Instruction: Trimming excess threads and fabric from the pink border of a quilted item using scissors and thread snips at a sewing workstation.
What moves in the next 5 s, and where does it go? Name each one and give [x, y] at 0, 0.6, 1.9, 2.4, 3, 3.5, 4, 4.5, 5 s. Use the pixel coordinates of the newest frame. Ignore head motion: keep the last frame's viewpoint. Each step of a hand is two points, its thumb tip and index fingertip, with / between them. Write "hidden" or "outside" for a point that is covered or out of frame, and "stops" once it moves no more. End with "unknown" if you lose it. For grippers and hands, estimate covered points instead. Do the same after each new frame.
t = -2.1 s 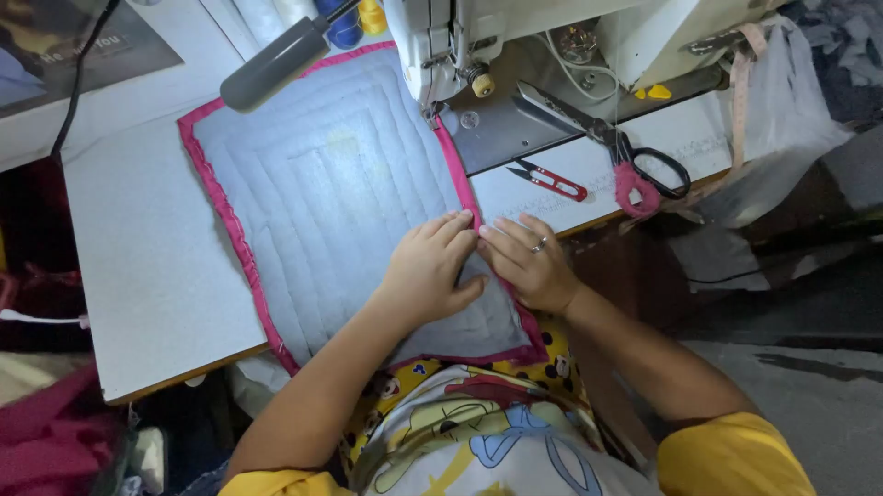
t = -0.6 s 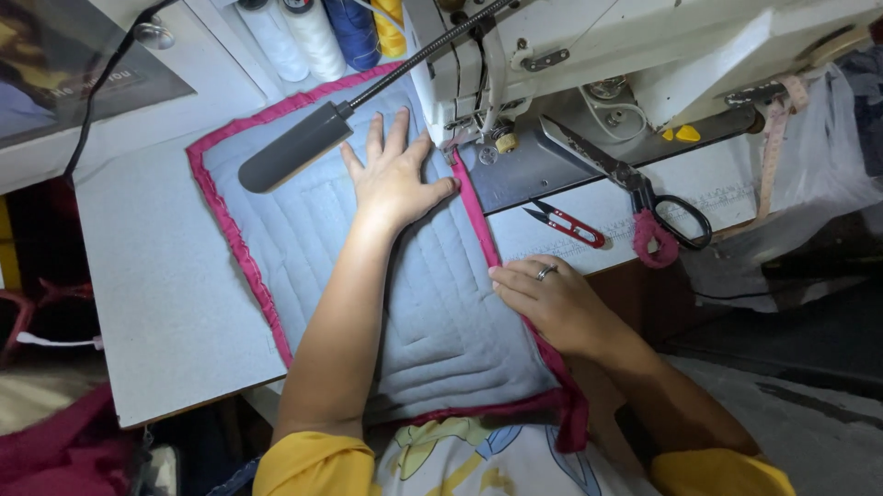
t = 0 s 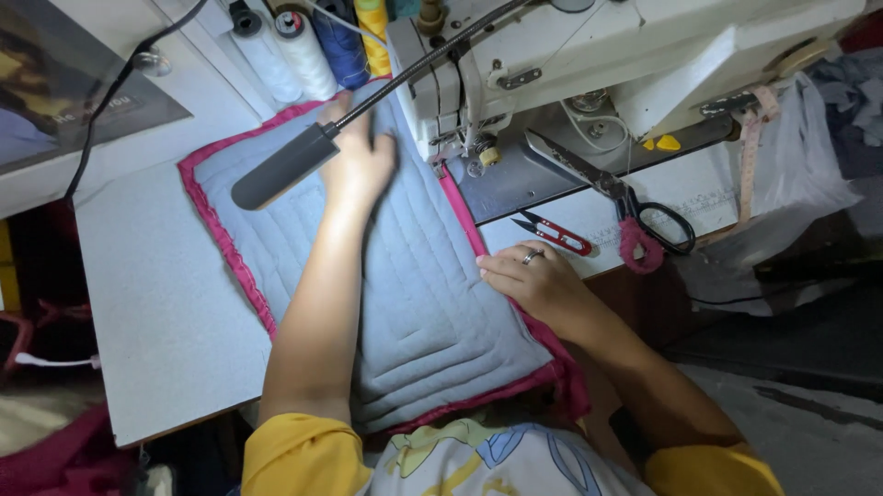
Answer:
light blue quilted mat with pink border: [370, 262] [370, 258] [365, 242] [364, 235] [358, 225] [355, 217] [356, 207] [355, 212] [355, 219]
left hand: [382, 134]/[367, 107] [342, 113]/[324, 108] [438, 204]/[418, 159] [435, 198]/[419, 154] [421, 174]/[411, 136] [413, 157]/[406, 134] [387, 140]/[391, 129] [291, 139]/[268, 106] [281, 123]/[277, 111]
right hand: [503, 277]/[483, 276] [494, 278]/[485, 271] [493, 280]/[481, 271] [491, 275]/[482, 269] [480, 246]/[474, 242] [473, 227]/[467, 224] [463, 222]/[454, 213] [461, 219]/[444, 200] [471, 224]/[450, 214]

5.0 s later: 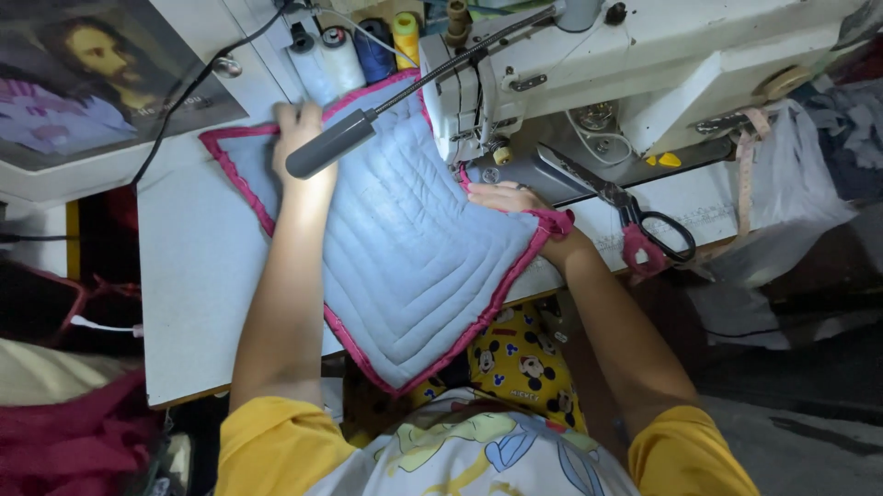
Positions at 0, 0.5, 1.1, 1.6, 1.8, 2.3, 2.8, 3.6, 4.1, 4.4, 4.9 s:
light blue quilted mat with pink border: [379, 214] [373, 166] [362, 168] [360, 180] [359, 179] [359, 180] [358, 181] [359, 185] [359, 175] [360, 165] [358, 174]
left hand: [322, 130]/[320, 120] [331, 49]/[321, 30] [428, 259]/[427, 214] [460, 275]/[469, 238] [456, 282]/[479, 251] [488, 305]/[488, 289] [491, 310]/[491, 281] [497, 302]/[486, 281] [466, 229]/[469, 222] [477, 214]/[483, 213] [476, 213]/[479, 212]
right hand: [483, 219]/[464, 212] [474, 225]/[459, 202] [506, 248]/[493, 221] [521, 296]/[510, 263] [524, 312]/[499, 289] [503, 287]/[516, 285] [509, 278]/[513, 264] [500, 290]/[504, 266] [510, 282]/[508, 266] [515, 279]/[511, 259] [503, 268]/[501, 259]

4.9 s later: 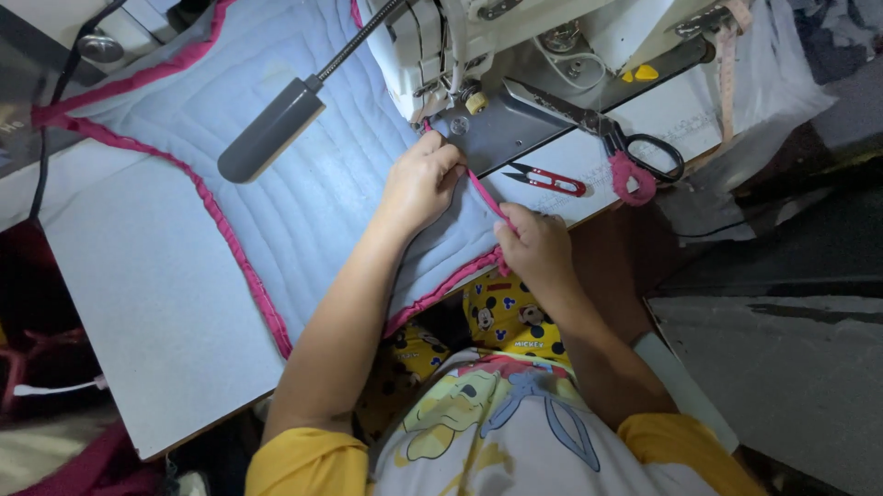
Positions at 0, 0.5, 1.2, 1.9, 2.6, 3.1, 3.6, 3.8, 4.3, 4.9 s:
left hand: [458, 169]/[462, 166] [504, 222]/[504, 217] [492, 210]/[504, 195] [493, 214]/[511, 194] [487, 235]/[502, 201] [481, 222]/[501, 198] [485, 252]/[478, 239] [502, 248]/[489, 234] [489, 221]/[489, 213] [491, 221]/[489, 210]
right hand: [501, 225]/[496, 215] [547, 236]/[529, 210] [507, 231]/[514, 219] [502, 231]/[519, 214] [510, 226]/[511, 225] [503, 228]/[516, 214] [516, 232]/[522, 233] [514, 235]/[519, 231] [502, 222]/[513, 202] [502, 223]/[512, 192]

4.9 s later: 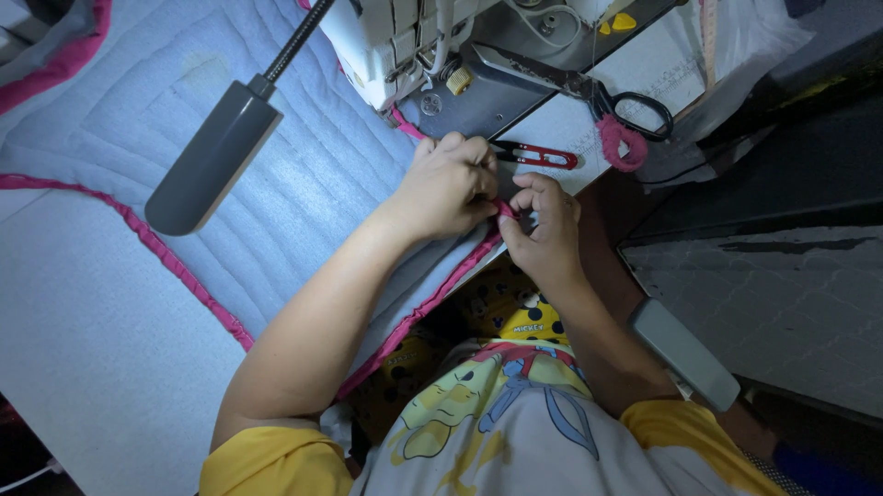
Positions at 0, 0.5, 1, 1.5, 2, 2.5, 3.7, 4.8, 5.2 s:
light blue quilted mat with pink border: [259, 145] [262, 147] [263, 147] [263, 147] [263, 146] [271, 145] [294, 176] stops
left hand: [491, 214]/[487, 202] [485, 211]/[479, 206] [493, 219]/[495, 201] [490, 213]/[495, 211] [483, 210]/[483, 218] [475, 231]/[481, 228] [495, 256]/[497, 240] [486, 196]/[461, 155] [458, 215]/[445, 181]
right hand: [505, 217]/[516, 182] [501, 222]/[514, 200] [502, 215]/[517, 223] [503, 221]/[510, 224] [514, 225]/[502, 230] [520, 231]/[523, 240] [531, 243]/[508, 222] [525, 253]/[505, 266] [527, 250]/[517, 264]

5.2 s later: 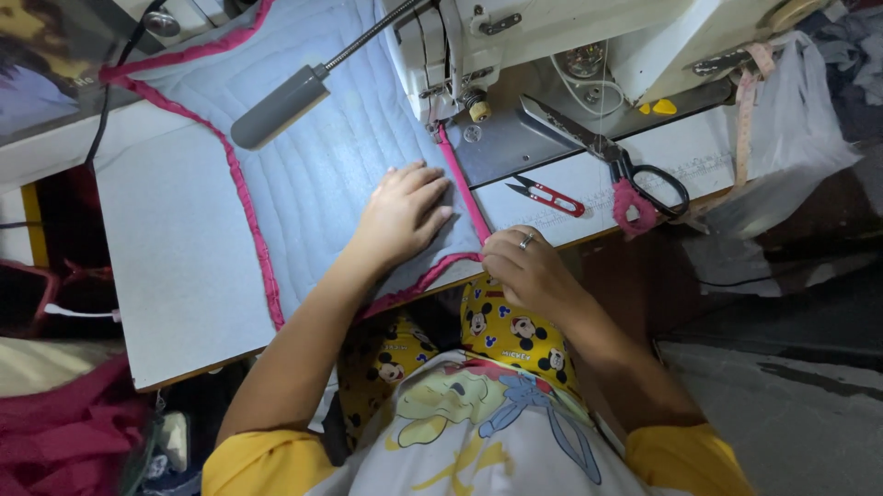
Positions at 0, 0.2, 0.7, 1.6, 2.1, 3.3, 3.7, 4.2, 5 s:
left hand: [450, 214]/[449, 185] [472, 216]/[468, 191] [457, 234]/[462, 220] [459, 242]/[471, 227] [463, 235]/[474, 205] [474, 235]/[465, 197] [475, 254]/[462, 198] [474, 257]/[462, 203] [474, 248]/[461, 202]

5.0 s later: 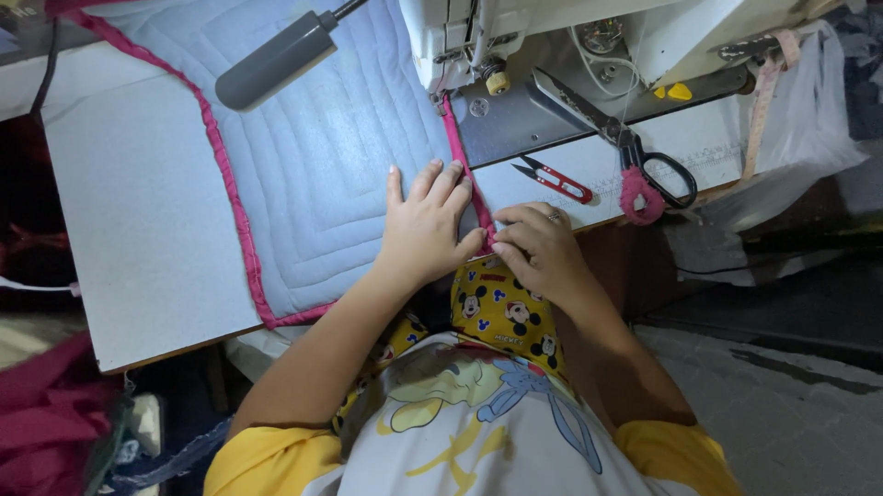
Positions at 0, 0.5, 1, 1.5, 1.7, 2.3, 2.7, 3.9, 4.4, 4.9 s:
left hand: [480, 234]/[469, 183] [479, 229]/[467, 180] [477, 227]/[466, 181] [472, 228]/[466, 180] [472, 226]/[464, 182] [474, 222]/[458, 192] [470, 222]/[461, 186] stops
right hand: [495, 243]/[496, 239] [506, 249]/[488, 240] [486, 245]/[482, 209] [490, 248]/[483, 217] [507, 244]/[498, 213] [489, 235]/[486, 198] [497, 220]/[492, 182] [491, 233]/[502, 197] [495, 241]/[498, 230] [499, 234]/[493, 238]

